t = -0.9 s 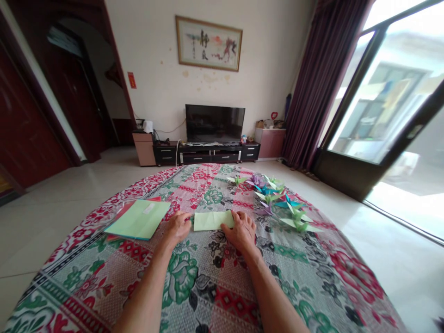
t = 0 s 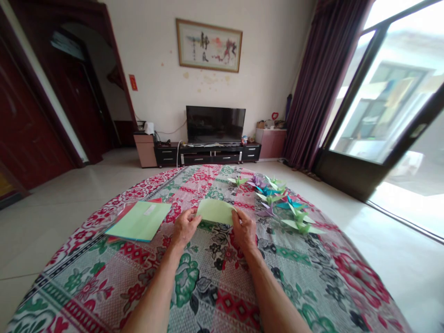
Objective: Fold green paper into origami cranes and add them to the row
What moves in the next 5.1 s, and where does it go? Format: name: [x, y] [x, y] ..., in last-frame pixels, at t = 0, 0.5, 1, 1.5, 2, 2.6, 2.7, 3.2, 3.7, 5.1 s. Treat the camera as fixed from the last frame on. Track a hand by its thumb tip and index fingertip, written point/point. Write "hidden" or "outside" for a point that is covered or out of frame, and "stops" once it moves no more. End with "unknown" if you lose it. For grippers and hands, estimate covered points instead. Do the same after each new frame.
light green origami paper: [216, 211] [219, 205] [215, 206] [212, 201] [214, 203] [215, 201] [217, 202] [223, 206] [223, 206] [219, 217]
left hand: [200, 215]/[199, 211] [202, 210]/[198, 210] [208, 213]/[207, 215] [206, 210]/[204, 212] [208, 210]/[206, 213] [209, 210]/[208, 211] [212, 210]/[211, 212] [218, 214]/[218, 215] [220, 216]/[220, 215] [216, 218]/[217, 222]
right hand: [234, 212]/[229, 209] [238, 208]/[232, 206] [234, 209]/[227, 209] [234, 208]/[235, 199] [233, 208]/[232, 206] [226, 212]/[229, 202] [228, 212]/[231, 201] [232, 212]/[234, 201] [232, 210]/[242, 196] [223, 219]/[218, 215]

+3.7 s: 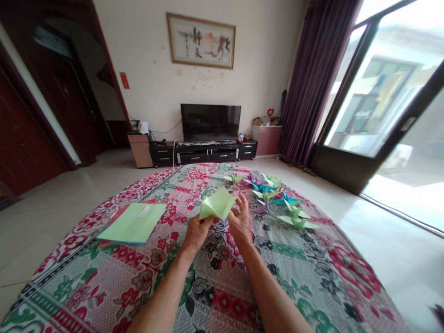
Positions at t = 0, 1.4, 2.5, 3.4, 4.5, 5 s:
light green origami paper: [218, 204] [214, 216] [210, 211] [214, 203] stops
left hand: [216, 215]/[216, 214] [211, 217]/[213, 220] [205, 215]/[205, 203] [211, 215]/[211, 216] [208, 216]/[211, 214] [210, 217]/[211, 211]
right hand: [227, 208]/[238, 194] [218, 217]/[214, 214] [217, 212]/[215, 213] [219, 209]/[216, 213] [214, 216]/[212, 212] [217, 217]/[214, 210]

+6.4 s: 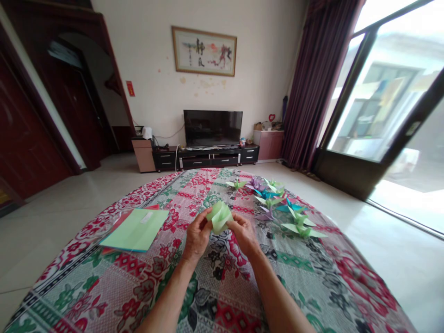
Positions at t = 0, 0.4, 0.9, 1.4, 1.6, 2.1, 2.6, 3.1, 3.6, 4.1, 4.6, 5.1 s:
light green origami paper: [219, 216] [220, 217] [222, 217] [222, 218] [222, 220] [221, 224] [223, 227] [222, 231] [219, 233] [204, 223] [200, 223] [200, 220]
left hand: [214, 220]/[213, 209] [214, 224]/[220, 221] [220, 226]/[223, 222] [219, 223]/[209, 204] [221, 225]/[214, 207] [217, 222]/[214, 210] [219, 224]/[222, 220] [218, 226]/[218, 222] [218, 224]/[215, 212] [202, 218]/[200, 214] [197, 217]/[194, 211] [195, 217]/[195, 213]
right hand: [227, 222]/[222, 220] [227, 224]/[221, 220] [229, 223]/[225, 219] [227, 219]/[226, 215] [227, 219]/[226, 215] [226, 221]/[226, 213] [224, 223]/[223, 217] [223, 222]/[220, 220] [219, 222]/[219, 215] [217, 222]/[216, 225] [206, 237]/[208, 231] [205, 230]/[208, 224]

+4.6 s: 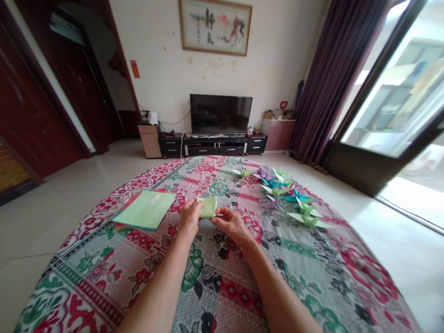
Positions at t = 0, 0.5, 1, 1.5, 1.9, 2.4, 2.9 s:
light green origami paper: [207, 207] [207, 204] [204, 206] [205, 206] [206, 206] [212, 203] [214, 198]
left hand: [204, 202]/[201, 196] [202, 201]/[202, 197] [200, 201]/[199, 196] [199, 201]/[197, 194] [200, 201]/[199, 193] [206, 196]/[204, 192] [213, 198]/[212, 201]
right hand: [212, 220]/[214, 214] [212, 213]/[214, 209] [211, 216]/[210, 216] [211, 216]/[210, 220] [212, 216]/[211, 219] [214, 212]/[214, 217] [216, 211]/[214, 213]

